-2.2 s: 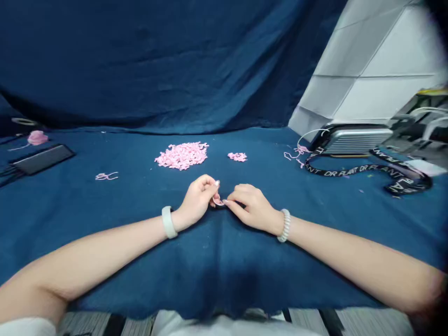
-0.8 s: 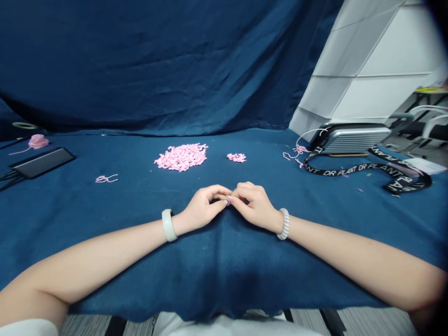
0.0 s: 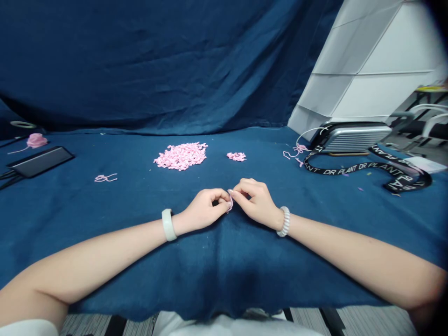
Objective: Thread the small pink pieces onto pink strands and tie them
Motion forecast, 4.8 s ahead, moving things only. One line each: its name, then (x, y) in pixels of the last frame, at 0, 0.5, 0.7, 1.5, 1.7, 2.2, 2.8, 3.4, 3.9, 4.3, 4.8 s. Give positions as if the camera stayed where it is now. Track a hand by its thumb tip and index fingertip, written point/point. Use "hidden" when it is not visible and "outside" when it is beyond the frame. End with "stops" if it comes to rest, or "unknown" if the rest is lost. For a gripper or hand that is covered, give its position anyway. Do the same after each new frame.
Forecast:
pink string strand: (231, 203) (228, 202) (231, 195) (226, 199) (227, 196) (227, 194) (230, 186) (228, 195) (229, 191) (232, 192) (229, 193)
left hand: (230, 204)/(229, 209) (225, 204)/(224, 213) (224, 206)/(225, 213) (228, 202)/(234, 200) (229, 199)/(232, 202) (226, 199)/(224, 205) (224, 197)/(223, 204) (226, 198)/(230, 195) (227, 197)/(225, 204) (229, 200)/(231, 209) (227, 200)/(233, 202)
right hand: (231, 191)/(234, 200) (234, 184)/(238, 195) (238, 176)/(240, 188) (227, 200)/(228, 205) (228, 194)/(228, 201) (231, 185)/(234, 194) (237, 179)/(236, 187) (231, 192)/(231, 199) (233, 181)/(237, 192) (234, 179)/(237, 190) (229, 190)/(232, 198)

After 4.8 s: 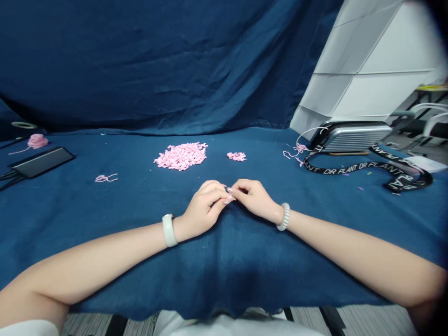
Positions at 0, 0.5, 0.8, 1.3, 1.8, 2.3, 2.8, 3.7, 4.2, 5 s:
left hand: (228, 200)/(233, 201) (230, 208)/(236, 209) (228, 196)/(228, 205) (231, 197)/(225, 208) (230, 196)/(229, 186) (229, 198)/(231, 201) (227, 201)/(229, 206) (233, 205)/(235, 203) (226, 193)/(220, 179) (228, 194)/(226, 192)
right hand: (229, 189)/(232, 198) (228, 189)/(233, 199) (229, 190)/(232, 198) (227, 201)/(229, 205) (233, 190)/(233, 195) (233, 186)/(234, 193) stops

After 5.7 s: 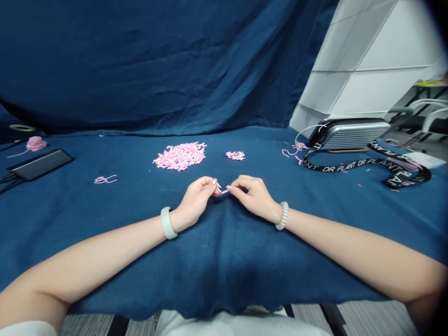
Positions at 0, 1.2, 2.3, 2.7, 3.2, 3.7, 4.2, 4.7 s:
pink string strand: (221, 191) (221, 186) (220, 181) stops
left hand: (218, 182)/(218, 189) (216, 179)/(215, 179) (210, 176)/(207, 182) (210, 175)/(209, 179) stops
right hand: (229, 186)/(231, 193) (231, 184)/(236, 192) (231, 182)/(236, 191) (231, 181)/(236, 191) (232, 182)/(234, 189) (236, 179)/(236, 187) (236, 185)/(231, 182) (234, 186)/(230, 180)

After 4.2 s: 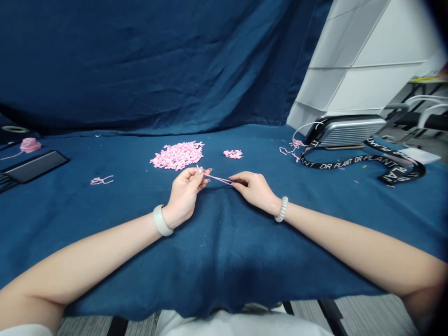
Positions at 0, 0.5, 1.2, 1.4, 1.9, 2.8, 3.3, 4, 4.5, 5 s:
left hand: (205, 170)/(204, 174) (206, 170)/(204, 174) (205, 168)/(203, 174) (205, 168)/(203, 174) (205, 168)/(203, 173) (204, 167)/(202, 173) (203, 166)/(202, 172) (205, 170)/(204, 172) (206, 170)/(204, 172) (215, 179)/(213, 181)
right hand: (233, 183)/(229, 180) (231, 183)/(228, 178) (233, 185)/(230, 179) (232, 184)/(230, 179) (231, 186)/(229, 181) (233, 189)/(229, 179) (234, 187)/(231, 177) (234, 186)/(233, 173) (236, 181)/(233, 169) (231, 181)/(229, 178)

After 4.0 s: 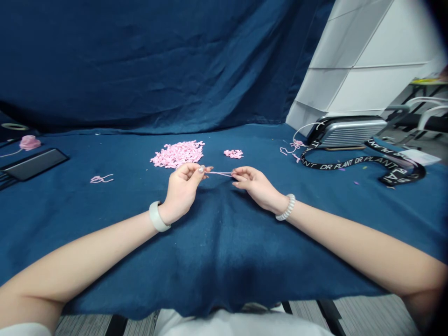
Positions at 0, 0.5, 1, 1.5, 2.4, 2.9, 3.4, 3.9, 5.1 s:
pink string strand: (220, 174) (220, 174) (223, 182) (225, 184) (226, 184) (226, 185) (225, 186) (219, 188) (223, 215)
left hand: (205, 169)/(204, 171) (205, 169)/(204, 171) (215, 178)/(213, 180) (217, 181)/(216, 184) (219, 183)/(218, 186) (219, 183)/(218, 186) (216, 181)/(215, 184) (221, 184)/(220, 186) (226, 193)/(233, 189)
right hand: (233, 185)/(233, 172) (236, 181)/(233, 169) (231, 180)/(229, 178) (231, 181)/(230, 184) (234, 182)/(233, 187) (234, 183)/(233, 188) (233, 185)/(228, 181) (221, 190)/(214, 189) (221, 196)/(226, 205)

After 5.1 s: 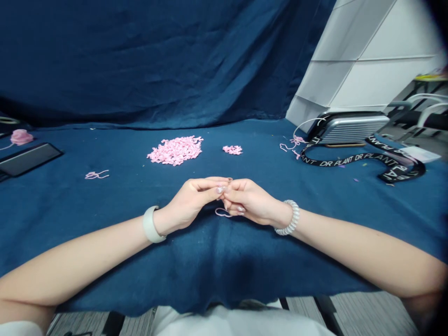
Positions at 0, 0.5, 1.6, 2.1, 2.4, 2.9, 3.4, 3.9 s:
pink string strand: (221, 212) (224, 216) (226, 207) (226, 207) (226, 207) (217, 188) (215, 187) (216, 203)
left hand: (224, 190)/(231, 185) (224, 188)/(227, 189) (225, 185)/(228, 192) (228, 186)/(230, 193) (227, 186)/(229, 193) (215, 172)/(216, 174) (210, 168)/(211, 173) (214, 175)/(213, 180)
right hand: (219, 192)/(224, 201) (214, 189)/(215, 208) (224, 176)/(222, 185) (223, 174)/(223, 184) (224, 173)/(222, 183) (217, 186)/(211, 188) (219, 193)/(217, 201) (224, 197)/(222, 203)

